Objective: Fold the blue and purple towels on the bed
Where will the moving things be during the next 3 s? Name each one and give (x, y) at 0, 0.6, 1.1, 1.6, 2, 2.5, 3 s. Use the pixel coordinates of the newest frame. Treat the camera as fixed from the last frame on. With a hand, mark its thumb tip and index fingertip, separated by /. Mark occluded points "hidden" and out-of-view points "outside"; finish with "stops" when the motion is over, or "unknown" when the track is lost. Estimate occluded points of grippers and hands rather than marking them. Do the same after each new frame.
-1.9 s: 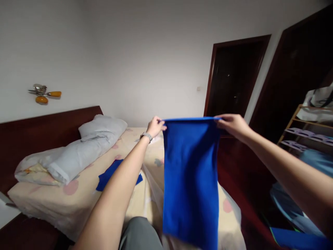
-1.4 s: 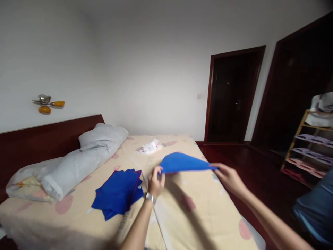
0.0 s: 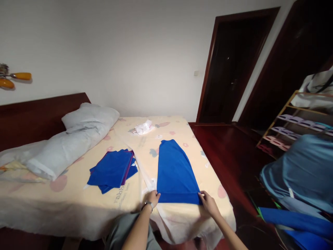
blue towel: (176, 174) (176, 176) (176, 176) (176, 173) (175, 171) (177, 180) (177, 180)
left hand: (159, 194)/(158, 199) (160, 202)/(159, 200) (156, 205)/(161, 198) (158, 190)/(159, 193) (159, 194)/(160, 193) (158, 200)/(157, 202) unknown
right hand: (199, 192)/(198, 195) (200, 199)/(200, 198) (202, 212)/(197, 199) (200, 201)/(198, 194) (198, 194)/(197, 195) (201, 201)/(202, 202) (202, 201)/(203, 199)

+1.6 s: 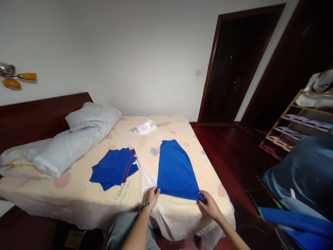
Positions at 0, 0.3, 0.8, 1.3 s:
blue towel: (176, 172) (176, 170) (177, 179) (177, 179)
left hand: (159, 189)/(159, 191) (160, 192)/(160, 191) (158, 198)/(157, 199) unknown
right hand: (200, 200)/(198, 193) (198, 193)/(197, 194) (200, 200)/(202, 201) (202, 200)/(202, 198)

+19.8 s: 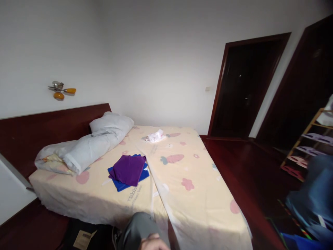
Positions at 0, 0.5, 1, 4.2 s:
blue towel: hidden (203, 179) (189, 131) (184, 181)

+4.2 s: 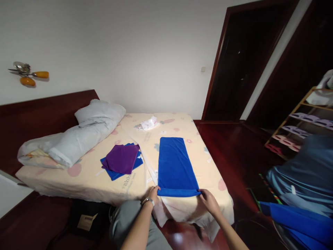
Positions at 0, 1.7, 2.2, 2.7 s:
right hand: (201, 195)/(198, 191) (197, 188)/(200, 189) unknown

